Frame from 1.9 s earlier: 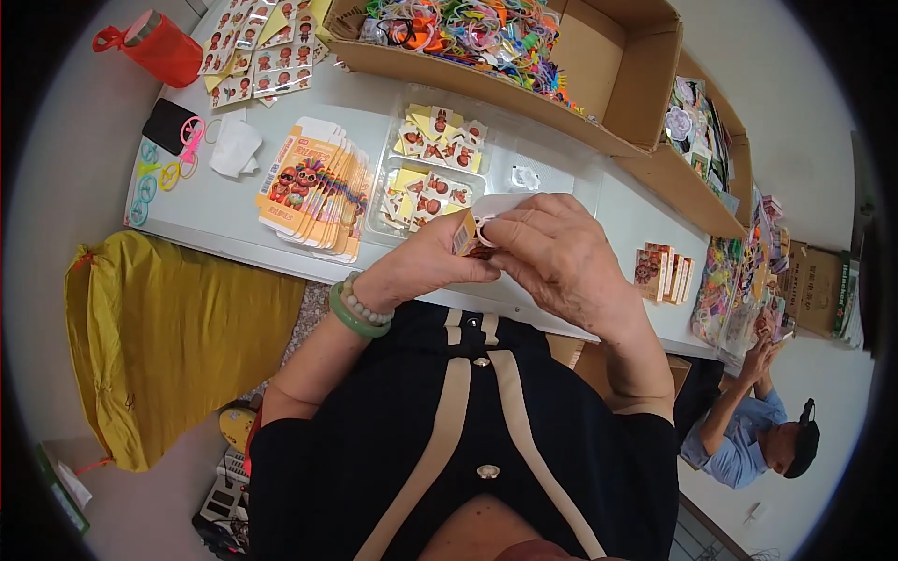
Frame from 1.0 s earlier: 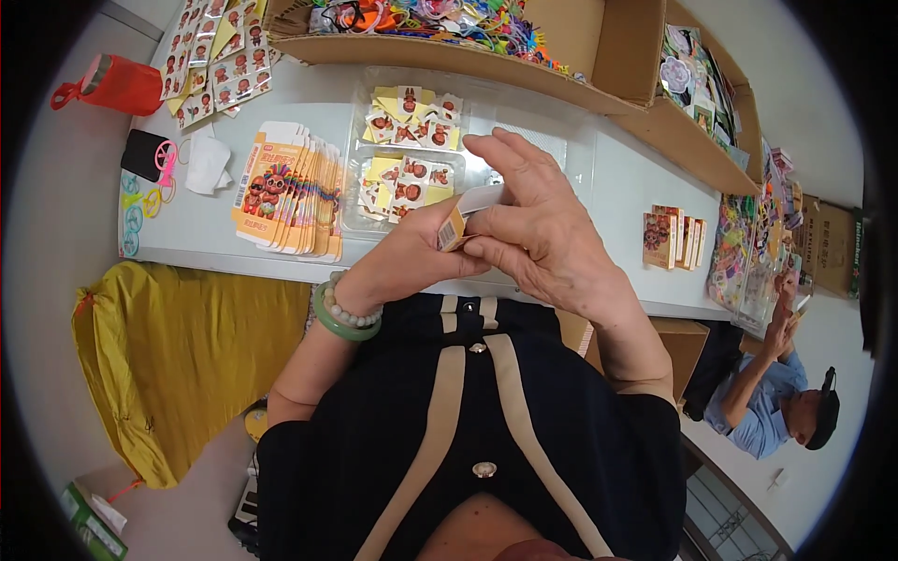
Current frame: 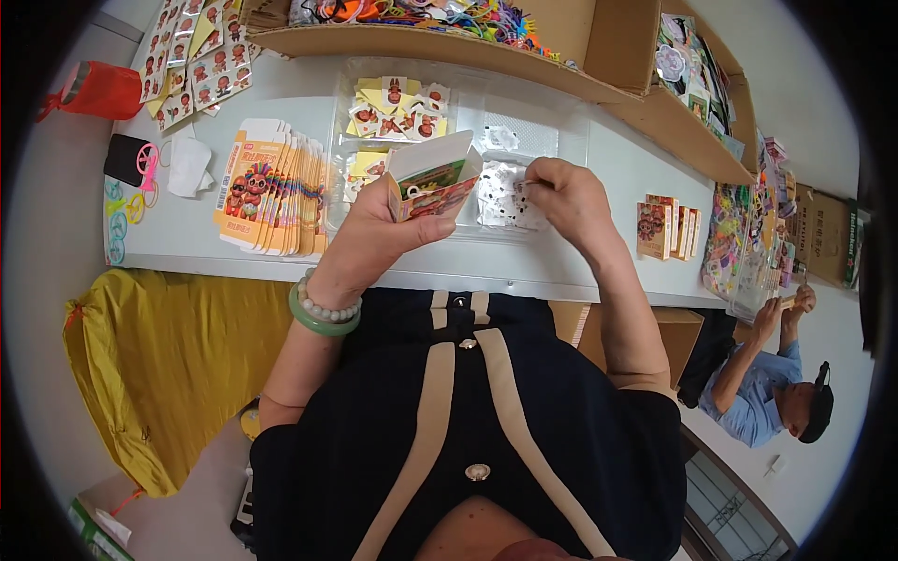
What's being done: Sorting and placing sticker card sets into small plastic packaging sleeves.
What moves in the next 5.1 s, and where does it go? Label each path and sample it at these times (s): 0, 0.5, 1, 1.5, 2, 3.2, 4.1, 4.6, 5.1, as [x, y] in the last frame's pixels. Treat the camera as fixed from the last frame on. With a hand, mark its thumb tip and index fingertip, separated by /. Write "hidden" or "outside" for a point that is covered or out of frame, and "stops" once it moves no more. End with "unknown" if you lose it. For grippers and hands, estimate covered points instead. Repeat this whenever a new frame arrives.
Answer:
orange printed carton: [432, 185] [437, 189] [437, 190] [435, 184] [443, 186] [440, 202] [437, 218] [305, 169] [322, 171]
small white sachet: hidden hidden hidden [495, 200] [528, 183] [439, 207] [362, 173] [317, 155] [336, 158]
white plastic ring toy: [414, 191] [418, 196] [419, 197] [419, 190] [426, 192] hidden hidden [294, 188] [312, 187]
left hand: [452, 224]/[452, 175] [453, 228]/[452, 179] [455, 233]/[455, 180] [453, 227]/[458, 181] [465, 225]/[464, 178] [460, 248]/[470, 188] [460, 250]/[469, 188] [344, 199]/[322, 138] [360, 202]/[345, 150]
right hand: [533, 191]/[535, 183] [528, 183]/[520, 175] [484, 227]/[478, 207] [506, 208]/[499, 196] [532, 185]/[533, 180] [533, 196]/[536, 191] [473, 215]/[461, 197] [413, 181]/[401, 171] [455, 159]/[456, 156]

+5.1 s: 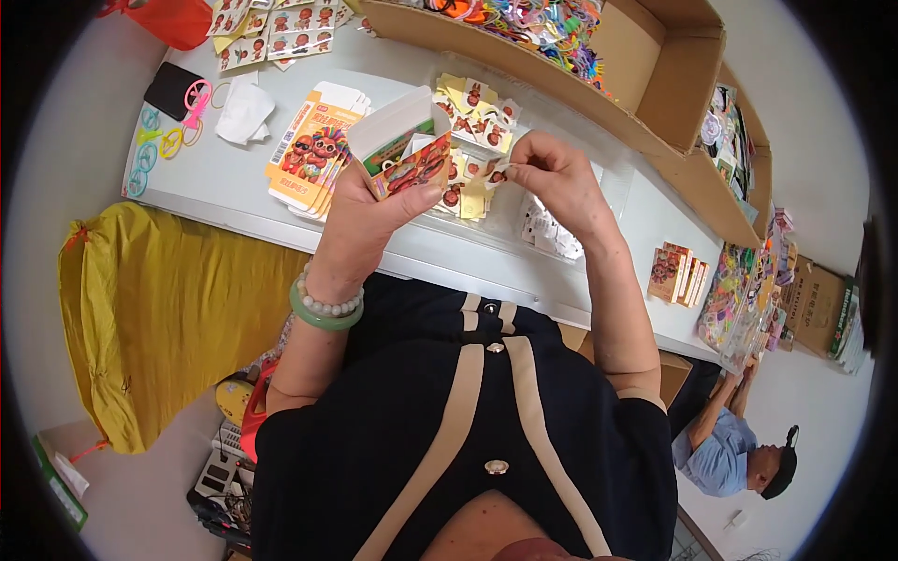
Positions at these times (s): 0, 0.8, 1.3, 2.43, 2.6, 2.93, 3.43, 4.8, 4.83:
orange printed carton: [404, 151] [451, 184] [462, 195] [469, 184] [473, 198] [483, 200] [503, 216] [522, 246] [526, 251]
small white sachet: [421, 143] [450, 179] [467, 202] hidden hidden hidden hidden hidden hidden
small cartoon sticker: [495, 173] [486, 175] [508, 199] [545, 178] [536, 185] [519, 198] [497, 215] [508, 249] [511, 254]
white plastic ring toy: [390, 164] [416, 186] [432, 201] hidden hidden hidden hidden hidden hidden
left hand: [439, 190]/[427, 138] [463, 221]/[480, 168] [464, 234]/[474, 179] [475, 223]/[478, 169] [487, 235]/[491, 179] [500, 245]/[506, 184] [510, 258]/[519, 204] [518, 283]/[533, 239] [519, 288]/[534, 244]
right hand: [513, 174]/[515, 171] [499, 170]/[495, 170] [506, 170]/[492, 170] [561, 190]/[560, 164] [532, 208]/[527, 183] [542, 208]/[537, 179] [547, 233]/[553, 209] [589, 246]/[570, 224] [586, 246]/[561, 225]

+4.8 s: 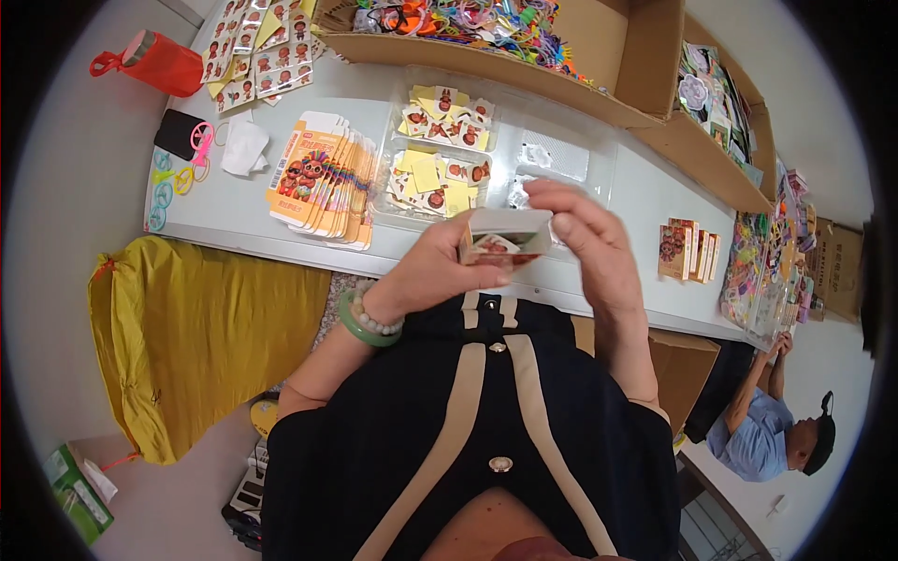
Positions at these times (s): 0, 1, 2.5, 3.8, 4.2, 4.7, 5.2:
orange printed carton: [504, 240] [490, 293] [482, 292] [667, 254] stops
orange printed carton: [300, 174] [300, 174] [300, 174] [300, 174] [302, 156] [479, 176] [501, 245]
left hand: [505, 277]/[517, 233] [480, 268]/[494, 259] [466, 282]/[477, 257] [390, 172]/[374, 137] [338, 158]/[285, 125] [472, 219]/[464, 152] [490, 254]/[515, 224]
right hand: [558, 225]/[534, 208] [519, 273]/[504, 257] [505, 285]/[501, 261] [606, 217]/[607, 202] [577, 205]/[576, 193] [489, 205]/[477, 209] [518, 232]/[523, 195]

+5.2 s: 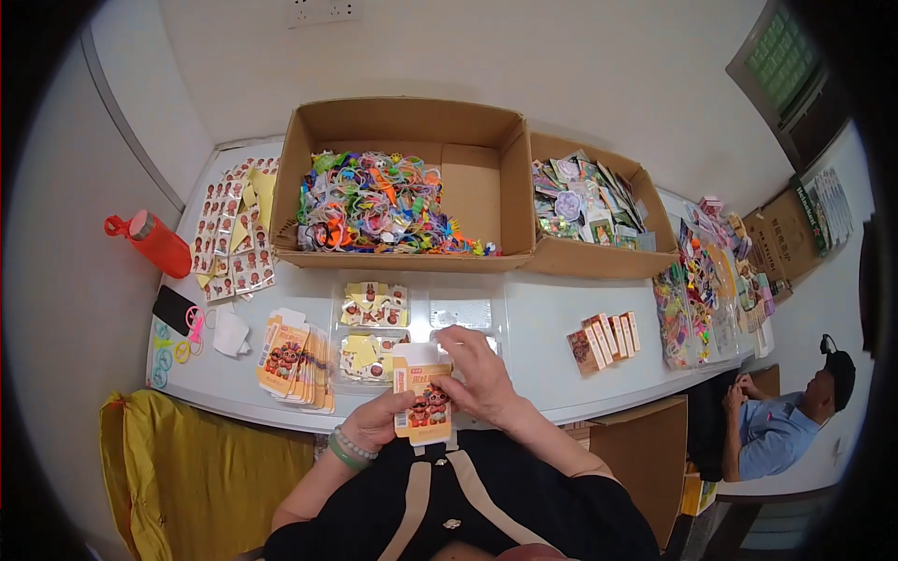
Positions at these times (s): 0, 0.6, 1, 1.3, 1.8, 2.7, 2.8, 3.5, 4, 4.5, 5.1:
orange printed carton: [424, 394] [411, 424] [407, 398] [420, 372] [430, 393] [449, 422] [450, 418] [449, 425] [448, 427] [448, 428] [452, 390]
left hand: [416, 402]/[438, 377] [426, 431]/[438, 385] [371, 395]/[441, 380] [404, 376]/[409, 356] [420, 393]/[422, 377] [437, 412]/[435, 407] [438, 412]/[436, 403] [438, 415]/[432, 368] [438, 417]/[435, 372] [437, 417]/[444, 401] [423, 377]/[426, 358]
right hand: [436, 382]/[431, 354] [435, 422]/[433, 414] [434, 385]/[413, 365] [443, 371]/[432, 351] [447, 386]/[448, 355] [461, 411]/[460, 396] [462, 405]/[461, 392] [452, 401]/[451, 397] [461, 396]/[452, 393] [471, 407]/[455, 401] [467, 381]/[456, 361]

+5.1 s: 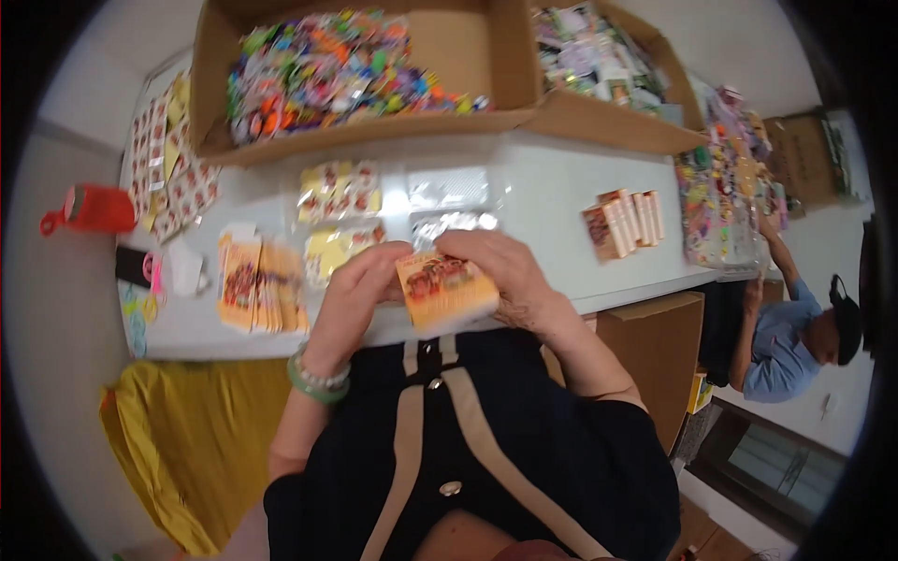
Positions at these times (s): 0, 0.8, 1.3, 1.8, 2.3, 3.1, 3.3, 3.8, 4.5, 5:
orange printed carton: [445, 288] [396, 226] [394, 232] [394, 236] [412, 229] [402, 265] [406, 248] [365, 244] [388, 242] [401, 243]
flat card packet: hidden hidden [631, 93] [624, 90] [547, 128] [387, 260] hidden hidden hidden hidden
left hand: [405, 276]/[408, 249] [414, 250]/[416, 216] [413, 255]/[413, 223] [412, 258]/[411, 227] [427, 258]/[426, 220] [434, 289]/[440, 251] [420, 279]/[426, 247] [375, 253]/[379, 228] [405, 263]/[407, 242] [418, 270]/[418, 230]
right hand: [462, 276]/[447, 252] [622, 101]/[604, 86] [628, 82]/[629, 78] [631, 87]/[629, 73] [597, 117]/[577, 92] [428, 255]/[387, 237] [444, 234]/[418, 210] [466, 242]/[463, 236] [486, 205]/[482, 200] [474, 212]/[465, 205]

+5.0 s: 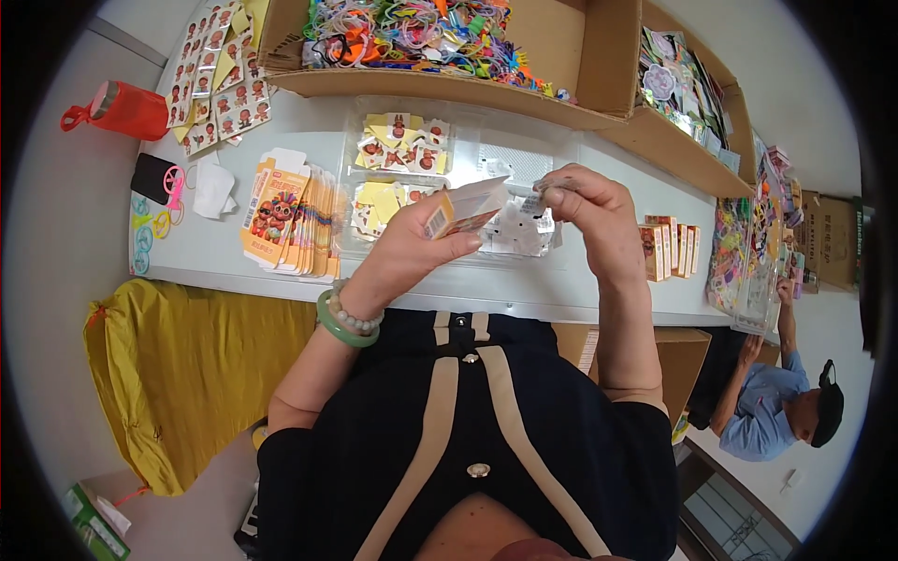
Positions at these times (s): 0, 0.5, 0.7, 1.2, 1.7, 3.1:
orange printed carton: [464, 210] [465, 211] [463, 223] [360, 164] [362, 173] [366, 176]
small white sachet: [540, 196] [528, 198] [493, 202] hidden hidden hidden
left hand: [480, 241]/[483, 201] [478, 239]/[481, 202] [480, 246]/[481, 203] [387, 190]/[390, 155] [381, 196]/[379, 166] [387, 197]/[388, 167]
right hand: [548, 198]/[539, 189] [531, 209]/[529, 203] [514, 213]/[523, 207] [471, 219]/[468, 209] [441, 211]/[434, 201] [456, 187]/[457, 180]

